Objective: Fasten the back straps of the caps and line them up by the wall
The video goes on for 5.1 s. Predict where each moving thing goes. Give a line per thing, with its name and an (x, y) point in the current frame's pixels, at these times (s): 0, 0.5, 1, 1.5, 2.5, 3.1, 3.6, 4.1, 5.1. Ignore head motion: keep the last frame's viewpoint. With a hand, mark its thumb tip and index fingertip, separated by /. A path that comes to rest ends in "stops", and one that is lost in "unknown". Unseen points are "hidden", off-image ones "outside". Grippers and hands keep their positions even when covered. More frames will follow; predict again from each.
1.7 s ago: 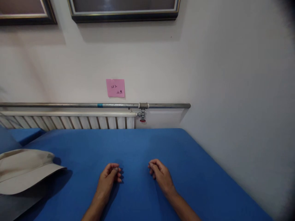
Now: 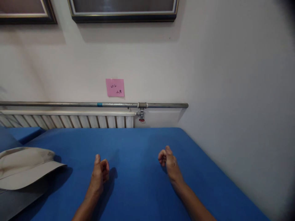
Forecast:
beige baseball cap: (27, 168) (27, 168) (23, 165) (150, 199) outside (153, 219) (158, 213) (148, 201) (148, 197)
left hand: (98, 154)/(106, 171) (79, 156)/(89, 164) (38, 173)/(41, 173) (106, 180)/(103, 179) (109, 214)/(110, 198) outside (144, 207)/(137, 208) (131, 194)/(126, 197) (128, 211)/(127, 210)
right hand: (165, 145)/(159, 160) (150, 153)/(150, 162) (148, 157)/(147, 165) (150, 161)/(149, 162) (155, 183)/(151, 175) (165, 181)/(158, 174) (180, 185)/(172, 176) outside (140, 215)/(142, 218)

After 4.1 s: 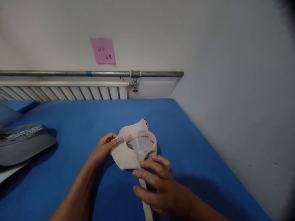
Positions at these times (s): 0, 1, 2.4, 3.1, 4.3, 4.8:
beige baseball cap: (136, 144) (132, 139) (134, 140) (134, 141) (132, 142) (133, 143)
left hand: (121, 138)/(118, 141) (118, 146)/(119, 147) (120, 143)/(119, 146) (121, 145)/(119, 147) (119, 143)/(118, 148) (111, 143)/(121, 152)
right hand: (145, 189)/(137, 190) (126, 147)/(128, 149) (126, 149)/(127, 147) (126, 151)/(126, 145) (132, 154)/(124, 149) (123, 162)/(121, 153)

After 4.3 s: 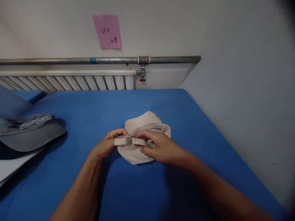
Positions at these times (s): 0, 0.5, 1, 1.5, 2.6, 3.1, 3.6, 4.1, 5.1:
left hand: (128, 135)/(127, 140) (121, 135)/(130, 144) (123, 130)/(130, 148) (125, 133)/(129, 149) (132, 149)/(129, 146) (133, 149)/(130, 148) (132, 154)/(128, 155) (133, 153)/(132, 148) (135, 153)/(137, 148)
right hand: (142, 147)/(134, 141) (134, 156)/(131, 146) (126, 174)/(125, 166) (128, 172)/(126, 164) (134, 152)/(138, 153) (133, 151)/(138, 151) (133, 151)/(138, 154) (135, 146)/(139, 151) (138, 151)/(136, 150)

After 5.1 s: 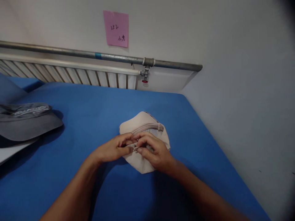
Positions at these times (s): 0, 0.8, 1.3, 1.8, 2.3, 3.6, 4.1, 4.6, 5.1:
left hand: (136, 151)/(138, 146) (137, 143)/(133, 139) (138, 144)/(134, 138) (137, 143)/(133, 138) (137, 143)/(132, 138) (137, 144)/(138, 144) (139, 147)/(139, 145) (137, 145)/(139, 146) (141, 154)/(146, 150)
right hand: (139, 149)/(137, 149) (141, 144)/(143, 147) (140, 144)/(140, 147) (139, 144)/(141, 146) (140, 146)/(139, 139) (152, 138)/(146, 138) (147, 147)/(148, 147) (159, 158)/(156, 157) (157, 158)/(154, 156)

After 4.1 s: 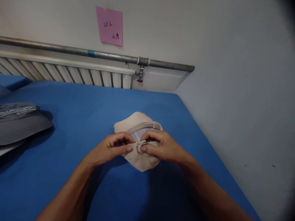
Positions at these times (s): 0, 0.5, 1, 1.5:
left hand: (133, 147)/(133, 146) (131, 146)/(133, 146) (136, 154)/(141, 150) (140, 160)/(140, 160)
right hand: (142, 147)/(143, 147) (153, 158)/(150, 157) (151, 157)/(148, 156) (147, 163)/(142, 165)

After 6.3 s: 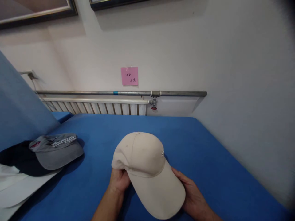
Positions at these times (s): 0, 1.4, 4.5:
beige baseball cap: (147, 171) (145, 169) (150, 158)

